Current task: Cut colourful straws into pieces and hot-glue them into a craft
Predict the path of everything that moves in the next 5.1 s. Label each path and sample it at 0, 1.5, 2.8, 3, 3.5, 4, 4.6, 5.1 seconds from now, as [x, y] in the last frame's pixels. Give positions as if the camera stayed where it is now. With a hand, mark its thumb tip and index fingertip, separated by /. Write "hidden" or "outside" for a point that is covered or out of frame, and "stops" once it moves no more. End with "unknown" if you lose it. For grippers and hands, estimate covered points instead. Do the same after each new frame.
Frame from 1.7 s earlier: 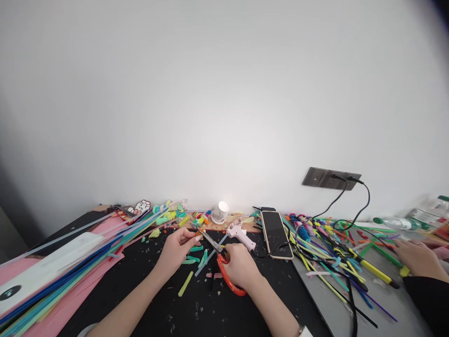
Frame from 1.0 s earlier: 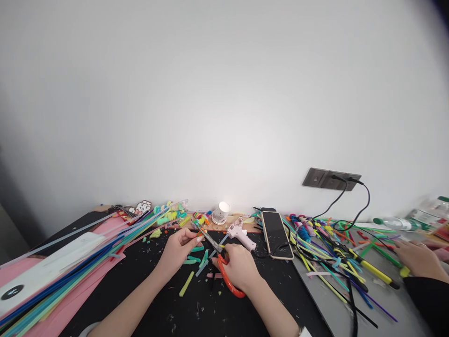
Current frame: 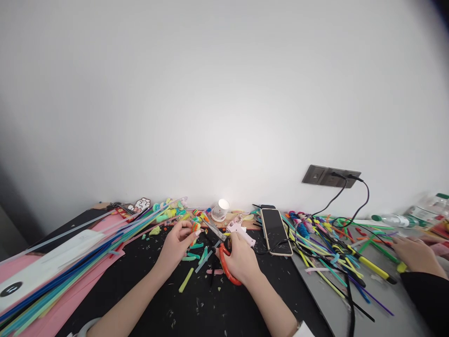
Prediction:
orange-handled scissors: [222, 239] [218, 244] stops
left hand: [201, 230]/[191, 230] [197, 229]/[192, 228] [199, 233]/[191, 235] [199, 233]/[191, 235] [200, 235]/[190, 238] [202, 235]/[193, 239] stops
right hand: [219, 248]/[227, 246] [215, 257]/[224, 255] [213, 257]/[226, 255] [215, 257]/[225, 252] [216, 258]/[223, 252] [217, 254]/[225, 256] [224, 255]/[226, 258] [217, 257]/[225, 256]

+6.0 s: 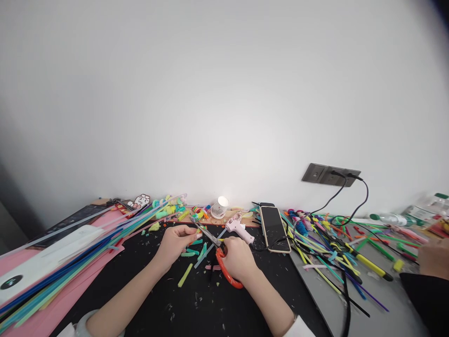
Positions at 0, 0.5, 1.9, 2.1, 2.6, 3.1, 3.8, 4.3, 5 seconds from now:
orange-handled scissors: [218, 243] [224, 236] [225, 235] [225, 235] [219, 239] [220, 236] [219, 238] [222, 235] [219, 238]
small multicoloured straw craft: [199, 230] [198, 228] [196, 218] [197, 218] [197, 222] [197, 226] [197, 226] [199, 224] [194, 224]
left hand: [202, 232]/[196, 237] [201, 231]/[195, 235] [194, 221]/[190, 222] [196, 223]/[190, 225] [200, 227]/[192, 226] [201, 227]/[199, 227] [202, 228]/[199, 229] stops
right hand: [224, 250]/[224, 253] [226, 241]/[230, 247] [222, 240]/[227, 244] [222, 240]/[227, 244] [216, 247]/[223, 247] [217, 245]/[226, 244] [216, 246]/[226, 247] [224, 242]/[228, 248] [216, 246]/[225, 244]

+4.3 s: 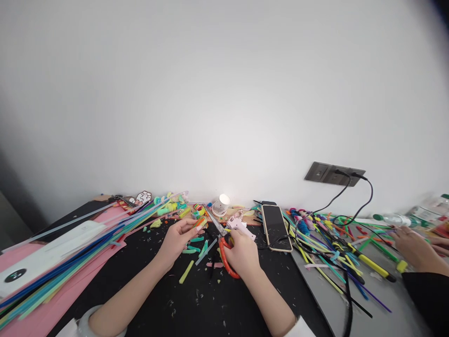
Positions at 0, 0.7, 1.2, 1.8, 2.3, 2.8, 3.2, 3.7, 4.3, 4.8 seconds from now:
orange-handled scissors: [224, 233] [221, 236] [220, 236] [220, 236] [221, 235] [219, 237] [219, 238] [218, 240] [225, 231] [217, 239]
left hand: [203, 225]/[199, 225] [203, 228]/[198, 225] [204, 230]/[196, 230] [204, 231]/[196, 231] [203, 231]/[190, 230] stops
right hand: [226, 240]/[230, 246] [217, 244]/[226, 241] [219, 245]/[227, 242] [224, 243]/[229, 246] [217, 245]/[226, 241] [215, 248]/[226, 245] [215, 247]/[226, 245] [218, 249]/[226, 248] [221, 242]/[228, 240] [212, 249]/[223, 250]

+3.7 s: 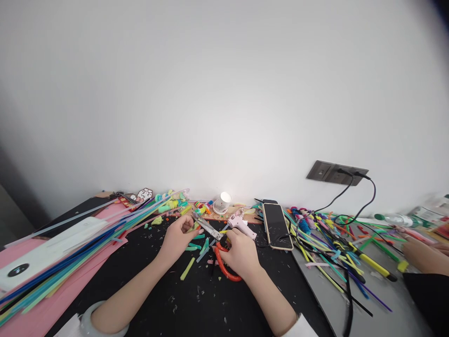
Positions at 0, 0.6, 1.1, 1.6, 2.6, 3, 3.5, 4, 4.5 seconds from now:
orange-handled scissors: [220, 238] [226, 229] [218, 237] [217, 239] [217, 240] [217, 240] [226, 229] [227, 230] [219, 236]
left hand: [201, 230]/[190, 229] [202, 229]/[189, 230] [199, 228]/[189, 229] [199, 226]/[190, 230] [198, 227]/[190, 231] [199, 226]/[191, 231] [202, 223]/[190, 225] [197, 216]/[193, 214] [201, 220]/[195, 219]
right hand: [219, 246]/[227, 246] [222, 239]/[229, 238] [214, 247]/[224, 248] [213, 248]/[223, 248] [212, 248]/[224, 252] [215, 246]/[224, 256] [222, 239]/[229, 238] [224, 237]/[229, 239] [216, 245]/[224, 246]

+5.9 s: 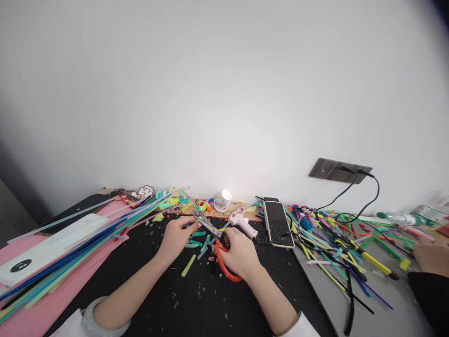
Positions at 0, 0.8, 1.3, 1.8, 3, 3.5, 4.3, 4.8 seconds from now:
right hand: [215, 246]/[225, 245] [221, 246]/[228, 246] [225, 241]/[231, 245] [216, 248]/[228, 242] [217, 244]/[228, 240] [215, 246]/[228, 246] [219, 243]/[228, 238] [215, 246]/[228, 244]

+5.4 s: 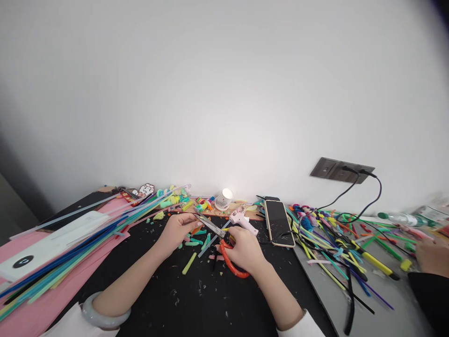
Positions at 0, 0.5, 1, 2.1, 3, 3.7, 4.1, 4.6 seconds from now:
orange-handled scissors: [222, 234] [224, 237] [222, 233] [229, 227] [222, 236] [229, 222] [230, 223] [227, 226]
left hand: [203, 221]/[201, 224] [204, 224]/[202, 227] [204, 222]/[203, 223] [207, 225]/[204, 228] [205, 228]/[204, 230] [206, 222]/[204, 218] [202, 215]/[200, 213] [204, 219]/[192, 222]
right hand: [218, 246]/[231, 246] [227, 244]/[235, 248] [218, 246]/[228, 242] [224, 238]/[231, 236] [217, 246]/[228, 246] [225, 231]/[233, 235] [225, 233]/[232, 234] [225, 235]/[231, 236]

